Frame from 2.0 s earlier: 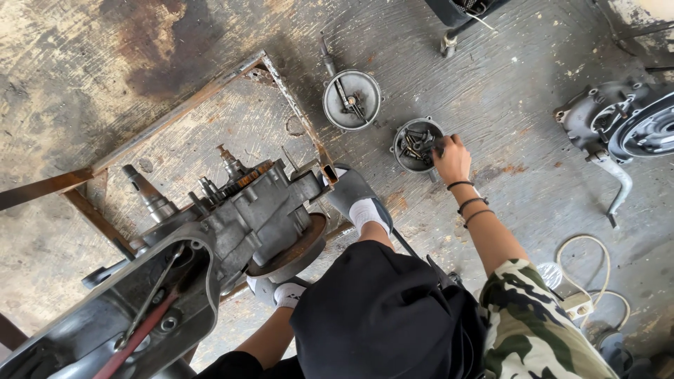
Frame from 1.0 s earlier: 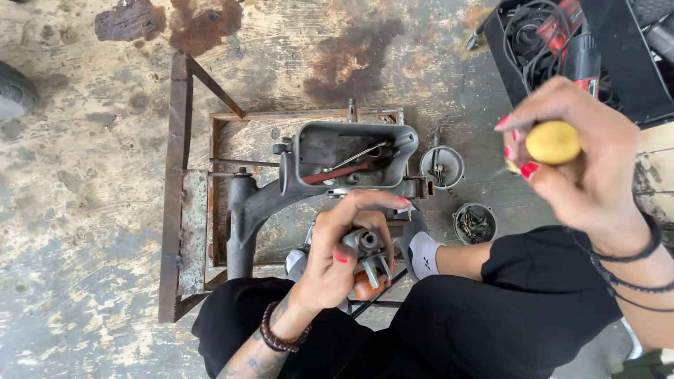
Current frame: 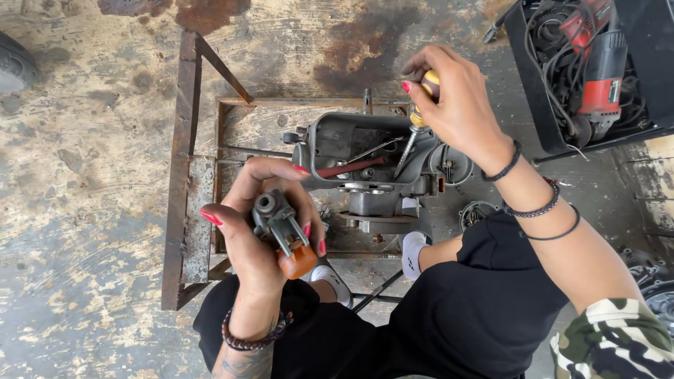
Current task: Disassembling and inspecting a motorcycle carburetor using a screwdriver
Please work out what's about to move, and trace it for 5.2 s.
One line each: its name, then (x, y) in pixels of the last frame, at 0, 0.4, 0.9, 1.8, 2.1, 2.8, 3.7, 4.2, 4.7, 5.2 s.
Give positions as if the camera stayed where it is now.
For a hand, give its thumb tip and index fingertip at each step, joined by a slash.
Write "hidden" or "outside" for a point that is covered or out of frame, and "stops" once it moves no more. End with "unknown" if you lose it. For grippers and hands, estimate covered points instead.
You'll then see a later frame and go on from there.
carburetor body with orange float: (281, 228) (287, 215) (287, 214) (273, 216) (261, 216) (257, 215) (259, 214) (255, 214) (269, 215) (317, 264)
yellow and brown screwdriver: (421, 111) (431, 121) (435, 123) (338, 117) (319, 121) (335, 125) (347, 134) stops
red toothbrush: (352, 167) (352, 167) (352, 167) (352, 167) (352, 167) (352, 167) (346, 169) (347, 169) (384, 134) (530, 201)
left hand: (210, 214)/(304, 183) (220, 195)/(301, 177) (216, 193)/(297, 176) (202, 192)/(286, 177) (188, 194)/(273, 178) (180, 194)/(271, 178) (187, 190)/(273, 177) (186, 189)/(268, 179) (202, 184)/(290, 178) (262, 279)/(346, 199)
right hand: (412, 83)/(408, 75) (419, 102)/(432, 85) (423, 107)/(434, 92) (329, 144)/(317, 86) (327, 143)/(309, 99) (348, 142)/(331, 104) (380, 163)/(388, 156) (406, 137)/(401, 160) (419, 144)/(420, 145) (517, 153)/(495, 141)

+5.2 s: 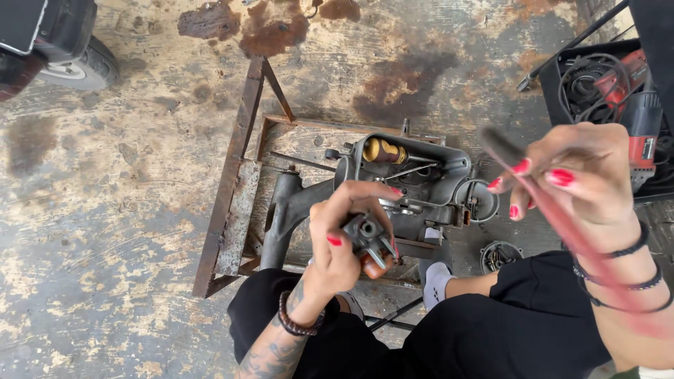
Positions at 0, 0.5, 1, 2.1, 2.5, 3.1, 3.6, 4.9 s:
carburetor body with orange float: (371, 242) (410, 240) (427, 239) (424, 234) (410, 225) (431, 230) (440, 226) (442, 216)
red toothbrush: (558, 219) (503, 204) (522, 208) (499, 232) (525, 204) (502, 217) (538, 182) (508, 220)
left hand: (334, 239)/(395, 197) (400, 268)/(433, 198) (399, 238)/(446, 191) (397, 203)/(432, 153) (379, 181)/(424, 164) (416, 201)/(435, 200) (411, 209)/(448, 224) (420, 220)/(438, 192)
right hand: (548, 177)/(529, 166) (491, 220)/(486, 199) (497, 210)/(499, 191) (461, 242)/(486, 237) (527, 208)/(516, 199) (456, 223)/(449, 196) (538, 220)/(497, 155) (479, 225)/(494, 222)

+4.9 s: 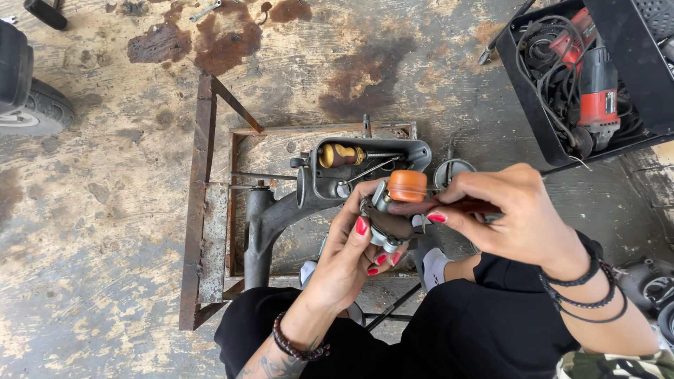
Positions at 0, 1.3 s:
left hand: (367, 224)/(390, 189) (385, 239)/(398, 188)

